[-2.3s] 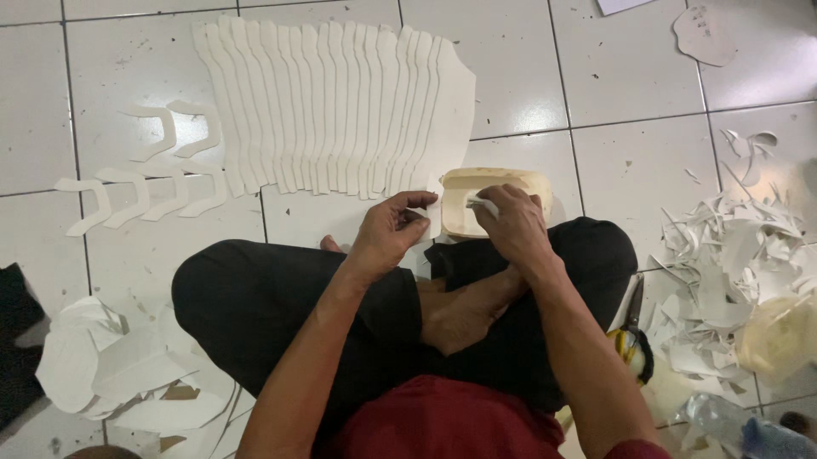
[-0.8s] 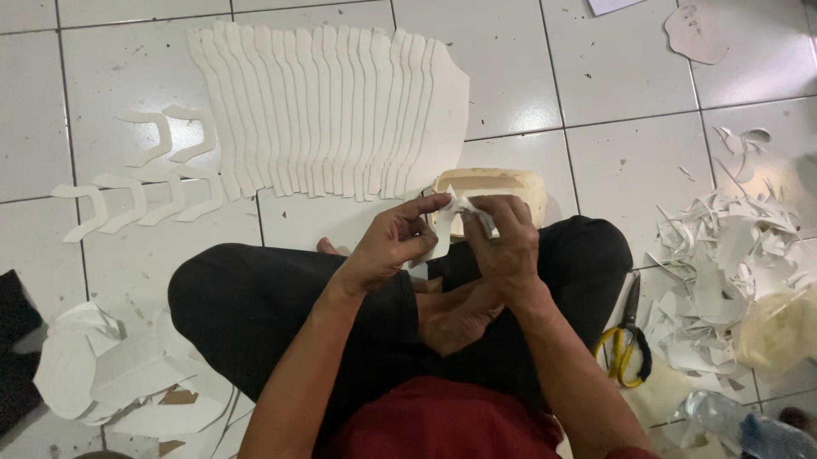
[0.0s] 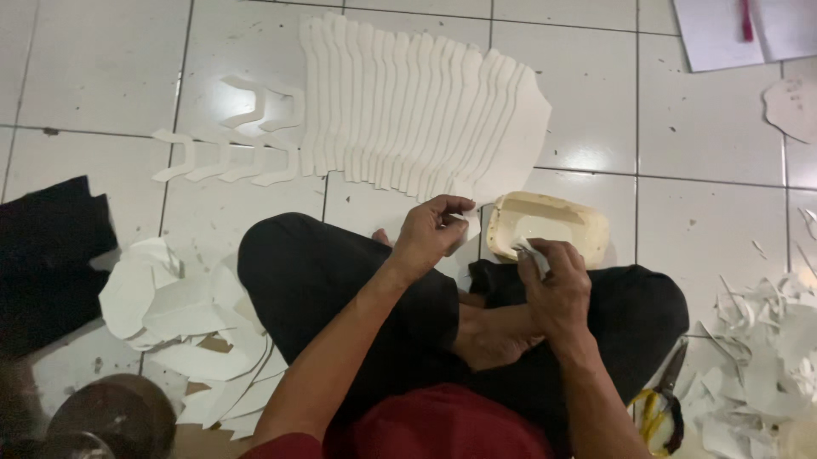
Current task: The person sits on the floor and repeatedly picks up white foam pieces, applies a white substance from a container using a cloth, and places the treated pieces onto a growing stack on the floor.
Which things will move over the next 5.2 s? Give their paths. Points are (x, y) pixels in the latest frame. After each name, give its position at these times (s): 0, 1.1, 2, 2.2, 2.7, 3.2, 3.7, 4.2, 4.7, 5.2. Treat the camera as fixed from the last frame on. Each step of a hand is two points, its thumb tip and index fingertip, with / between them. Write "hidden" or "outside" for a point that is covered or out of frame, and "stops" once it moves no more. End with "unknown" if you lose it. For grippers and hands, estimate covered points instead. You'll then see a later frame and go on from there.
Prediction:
small white applicator cloth: (532, 255) (548, 246) (556, 254) (549, 249) (549, 247) stops
U-shaped white foam piece: (468, 223) (206, 102) (223, 97) (224, 99) (230, 100) stops
left hand: (461, 226)/(469, 206) (197, 111)/(203, 89) (220, 115)/(220, 112) (217, 120)/(218, 116) (222, 124)/(223, 117) (225, 121)/(225, 124) (176, 147)/(172, 142) (213, 161)/(209, 150) (222, 144)/(209, 119) (197, 141)/(194, 123)
right hand: (524, 252)/(529, 243) (544, 242)/(552, 238) (549, 250)/(563, 246) (540, 249)/(554, 242) (542, 243)/(553, 238) stops

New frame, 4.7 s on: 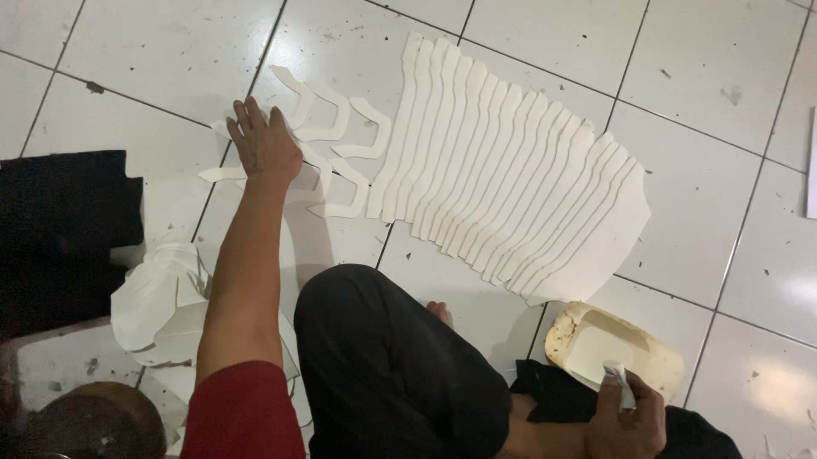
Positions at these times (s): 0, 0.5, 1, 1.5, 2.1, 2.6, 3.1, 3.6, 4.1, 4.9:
small white applicator cloth: (619, 382) (620, 381) (619, 384) (622, 395) (618, 413) (633, 430) (616, 412) (611, 417) (612, 413) (617, 408)
bunch of white foam cutouts: hidden hidden hidden hidden hidden hidden hidden (260, 345) (260, 345) (237, 355)
left hand: (282, 147)/(274, 116) (261, 149)/(264, 130) (267, 302)/(266, 297) (291, 336)/(293, 330) (216, 357)/(208, 342) (331, 387)/(289, 352) (219, 412)/(203, 374) outside/(323, 423) (267, 362)/(238, 327) (238, 371)/(223, 368)
right hand: (615, 374)/(625, 376) (617, 379)/(626, 375) (616, 377)/(627, 374) (620, 395)/(628, 390) (616, 407)/(626, 404) (633, 432)/(644, 422) (613, 409)/(624, 406) (609, 417)/(622, 408) (610, 415)/(622, 407) (615, 405)/(629, 400)

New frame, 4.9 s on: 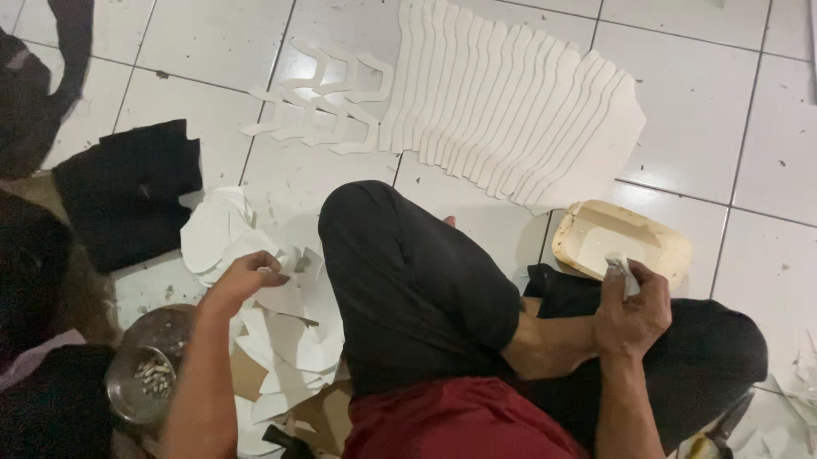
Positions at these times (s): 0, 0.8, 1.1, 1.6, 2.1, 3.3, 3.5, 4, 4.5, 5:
bunch of white foam cutouts: (283, 265) (344, 184) (499, 182) (506, 199) (495, 203) stops
bunch of curved white foam strips: hidden hidden hidden hidden hidden (306, 256) (306, 257) (302, 268) (263, 247) (441, 172)
left hand: (285, 278)/(273, 274) (363, 187)/(345, 178) (500, 200)/(500, 190) (523, 226)/(510, 188) (273, 222)/(269, 212) (296, 276)/(300, 246) (297, 276)/(298, 252) (299, 277)/(292, 279) (256, 251)/(258, 248) (423, 174)/(428, 168)

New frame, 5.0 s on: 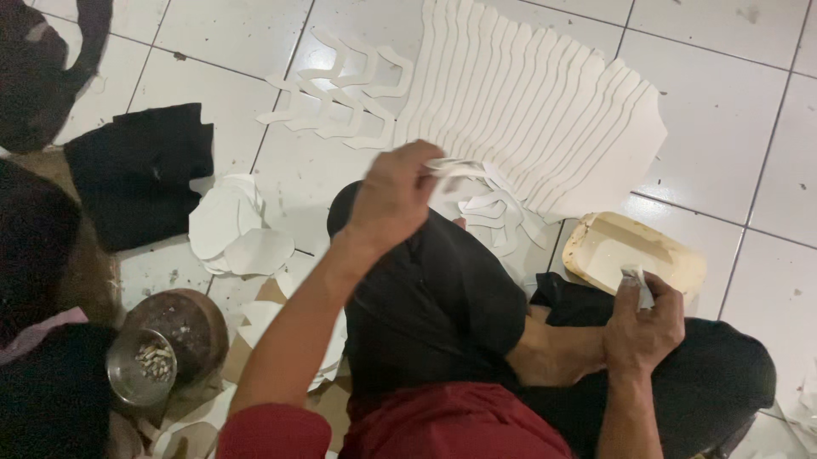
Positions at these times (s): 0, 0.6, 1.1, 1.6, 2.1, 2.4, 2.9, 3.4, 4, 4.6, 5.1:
small white applicator cloth: (637, 284) (637, 284) (636, 284) (628, 270) (623, 254) (610, 259) (637, 252) (654, 273) (626, 278) (624, 262) (641, 256)
bunch of curved white foam strips: (457, 172) (500, 217) (503, 206) stops
U-shaped white foam piece: hidden hidden hidden (533, 240) (545, 255) (568, 251) (587, 239) (617, 224) (627, 245) (600, 224) (604, 222)
left hand: (438, 173)/(444, 167) (486, 222)/(484, 219) (502, 214)/(500, 213) (533, 254)/(535, 237) (543, 266)/(544, 242) (561, 262)/(567, 244) (579, 256)/(589, 233) (606, 250)/(619, 225) (613, 260)/(630, 239) (589, 250)/(603, 227) (586, 247)/(605, 222)
right hand: (634, 281)/(645, 278) (632, 284)/(644, 281) (632, 283)/(643, 280) (619, 271)/(634, 264) (615, 253)/(622, 244) (607, 261)/(611, 255) (632, 252)/(639, 239) (645, 274)/(653, 262) (620, 281)/(627, 270) (624, 265)/(624, 258) (635, 253)/(639, 246)

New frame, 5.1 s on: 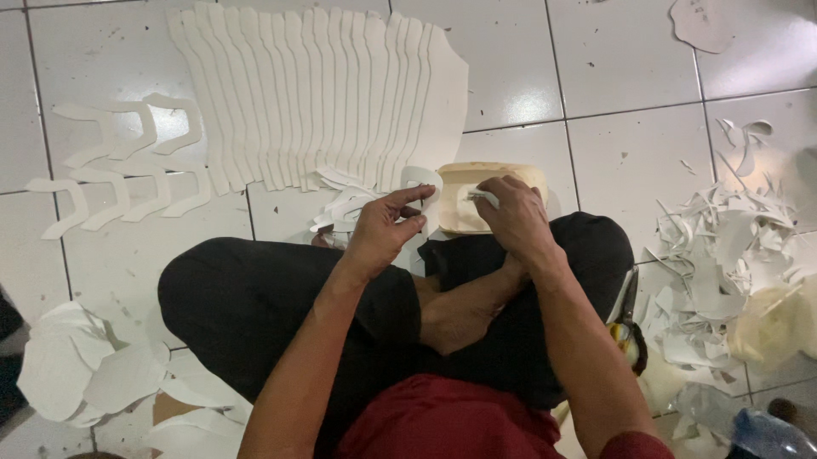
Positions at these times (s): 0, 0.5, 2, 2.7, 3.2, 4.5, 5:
small white applicator cloth: (483, 198) (465, 222) (478, 200) (463, 216) (465, 209) (469, 198) (469, 207)
U-shaped white foam piece: (428, 189) (439, 200) (422, 203) (433, 216) (420, 216) stops
left hand: (423, 219)/(429, 188) (433, 224)/(439, 191) (420, 208)/(426, 191) (433, 217)/(436, 193) (416, 221)/(425, 206) (425, 221)/(432, 207) (416, 220)/(424, 201)
right hand: (476, 198)/(478, 188) (460, 221)/(458, 210) (474, 204)/(476, 191) (455, 215)/(456, 205) (469, 214)/(470, 206) (459, 200)/(463, 190) (467, 212)/(470, 205)

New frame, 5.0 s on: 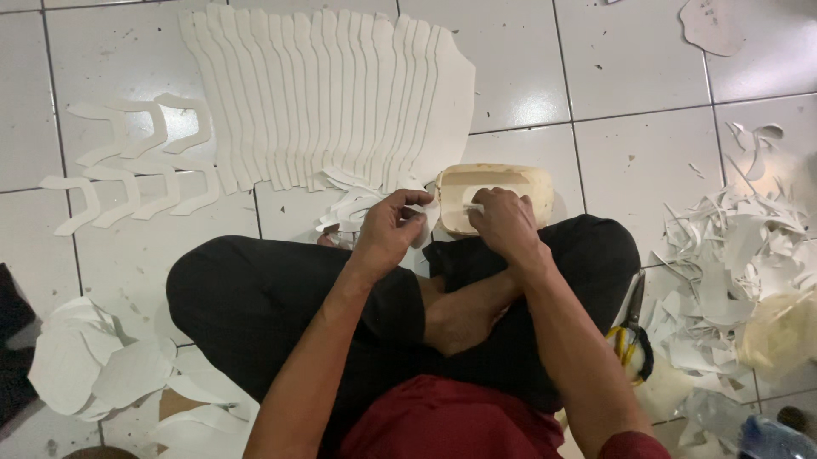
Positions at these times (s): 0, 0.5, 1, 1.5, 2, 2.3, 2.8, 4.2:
small white applicator cloth: (474, 208) (465, 219) (472, 209) (475, 212) (485, 218) (464, 222) (467, 216) (472, 213)
U-shaped white foam piece: (428, 212) (437, 220) (432, 219) (434, 209) (434, 208) (440, 214) (443, 221) (442, 225)
left hand: (421, 220)/(429, 201) (429, 220)/(437, 197) (428, 220)/(434, 201) (428, 223)/(435, 206) (428, 218)/(437, 194) (434, 225)/(442, 193) (437, 234)/(445, 196) (433, 245)/(441, 204)

